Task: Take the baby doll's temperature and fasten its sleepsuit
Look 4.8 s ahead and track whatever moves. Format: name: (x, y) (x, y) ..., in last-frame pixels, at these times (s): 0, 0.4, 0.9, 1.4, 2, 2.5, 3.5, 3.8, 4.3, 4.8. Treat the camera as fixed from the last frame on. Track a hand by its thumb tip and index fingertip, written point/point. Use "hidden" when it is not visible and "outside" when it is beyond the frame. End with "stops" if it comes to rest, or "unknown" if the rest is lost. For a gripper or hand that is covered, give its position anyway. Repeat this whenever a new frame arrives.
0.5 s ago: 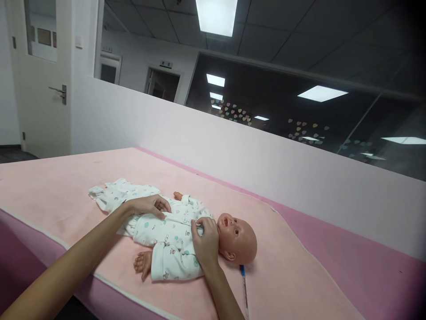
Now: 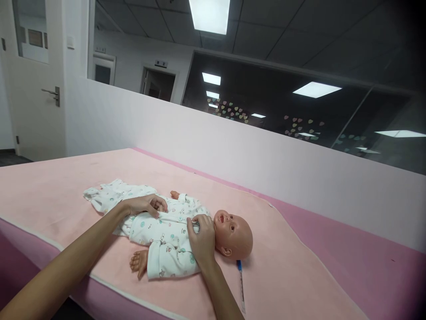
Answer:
clear thermometer with blue cap: (241, 285) (241, 285) (241, 285) (241, 285) (241, 285) (241, 285) (191, 229) (177, 212) (180, 212) (281, 212)
left hand: (159, 219)/(166, 213) (160, 218)/(167, 213) (164, 213)/(163, 216) (163, 223)/(166, 219) (164, 222)/(160, 217) (167, 216)/(164, 218) (158, 198)/(163, 198) (158, 207)/(161, 201) (162, 209)/(165, 204) (169, 196)/(174, 203)
right hand: (191, 219)/(193, 226) (191, 219)/(193, 225) (192, 219)/(192, 225) (191, 219)/(193, 225) (191, 219)/(192, 225) (229, 252)/(232, 246) unknown

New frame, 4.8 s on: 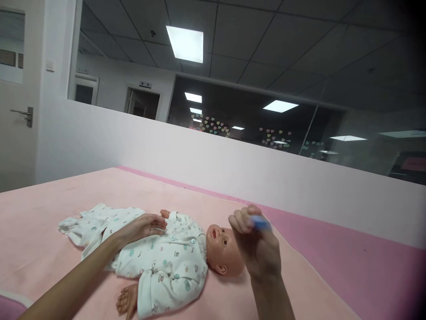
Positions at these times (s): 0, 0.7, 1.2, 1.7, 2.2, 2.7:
clear thermometer with blue cap: (258, 222) (220, 220) (226, 243) (232, 268) (239, 295) (239, 295)
left hand: (158, 216)/(164, 223) (163, 224)/(168, 229) (192, 223)/(187, 230) (200, 246)/(201, 245) (188, 239)/(190, 240) (191, 236)/(195, 225)
right hand: (234, 211)/(228, 218) (240, 222)/(238, 226) unknown

